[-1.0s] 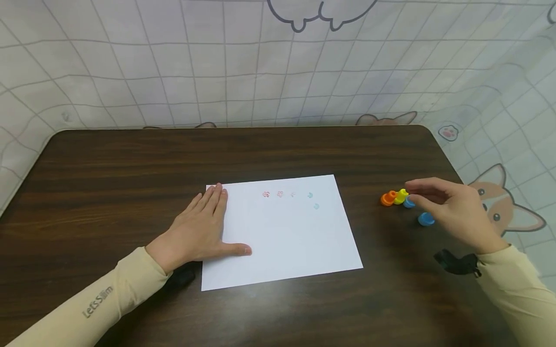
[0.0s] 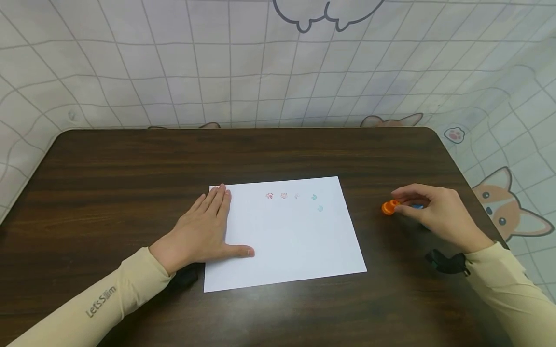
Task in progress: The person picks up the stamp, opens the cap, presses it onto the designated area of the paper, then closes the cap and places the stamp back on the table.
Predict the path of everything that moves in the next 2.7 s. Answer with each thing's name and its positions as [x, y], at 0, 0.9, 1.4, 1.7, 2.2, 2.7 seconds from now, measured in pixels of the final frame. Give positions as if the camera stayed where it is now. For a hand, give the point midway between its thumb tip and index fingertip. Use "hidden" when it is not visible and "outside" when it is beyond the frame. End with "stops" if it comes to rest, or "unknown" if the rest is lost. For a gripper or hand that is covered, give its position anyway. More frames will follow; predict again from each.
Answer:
right hand: [389, 201] [382, 207] [378, 212] stops

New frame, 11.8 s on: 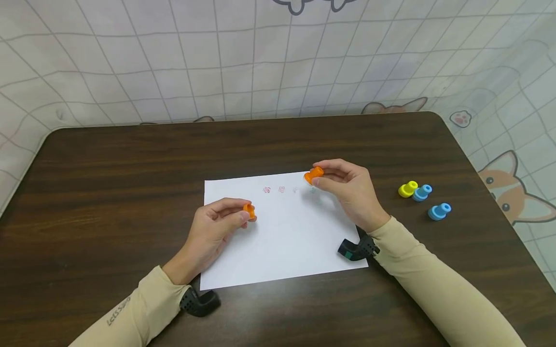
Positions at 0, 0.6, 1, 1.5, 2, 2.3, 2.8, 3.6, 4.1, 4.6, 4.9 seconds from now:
orange stamp: [314, 175] [308, 183] [306, 186] [305, 193] [304, 196] [304, 196] [303, 197] [302, 201] stops
right hand: [311, 175] [307, 182] [306, 186] [304, 192] [303, 195] [303, 196] [302, 197] [301, 199] stops

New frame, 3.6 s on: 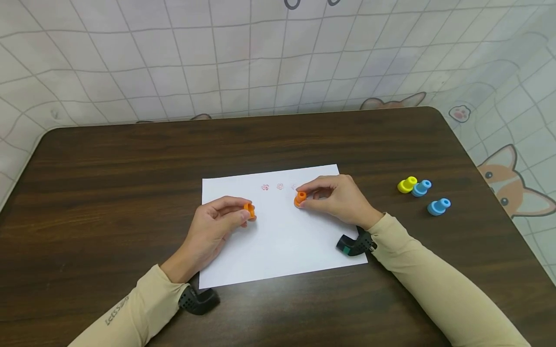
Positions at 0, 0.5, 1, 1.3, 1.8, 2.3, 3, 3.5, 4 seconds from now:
orange stamp: [301, 199] [301, 199] [300, 200] [300, 200] [301, 199] [303, 192] [323, 167] [334, 158] hidden
orange stamp cap: [250, 211] [250, 211] [249, 211] [249, 212] [250, 211] [252, 211] [251, 199] [266, 182] hidden
left hand: [250, 207] [251, 208] [250, 208] [250, 208] [250, 208] [254, 208] [253, 197] [267, 180] unknown
right hand: [300, 197] [300, 199] [299, 200] [299, 200] [300, 200] [302, 193] [320, 169] [332, 158] unknown

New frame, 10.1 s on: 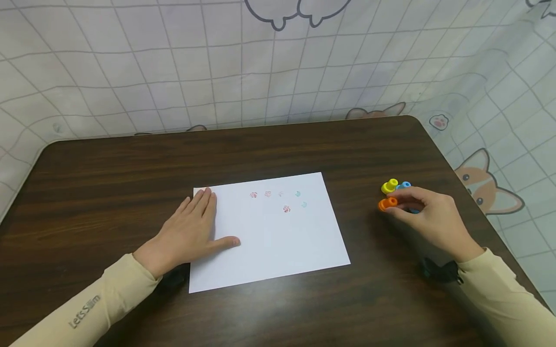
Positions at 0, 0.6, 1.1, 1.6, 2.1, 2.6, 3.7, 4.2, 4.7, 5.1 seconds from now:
orange stamp: [389, 203] [396, 213] stops
orange stamp cap: [382, 206] [390, 216] stops
yellow stamp: [389, 186] [389, 186] [389, 186] [389, 186] [389, 186] [389, 186] [389, 186] [385, 189] [378, 188] [375, 189]
right hand: [384, 204] [391, 212] [394, 211] [397, 209] [403, 191] [400, 176] [388, 178] [384, 182] [376, 184] [371, 188]

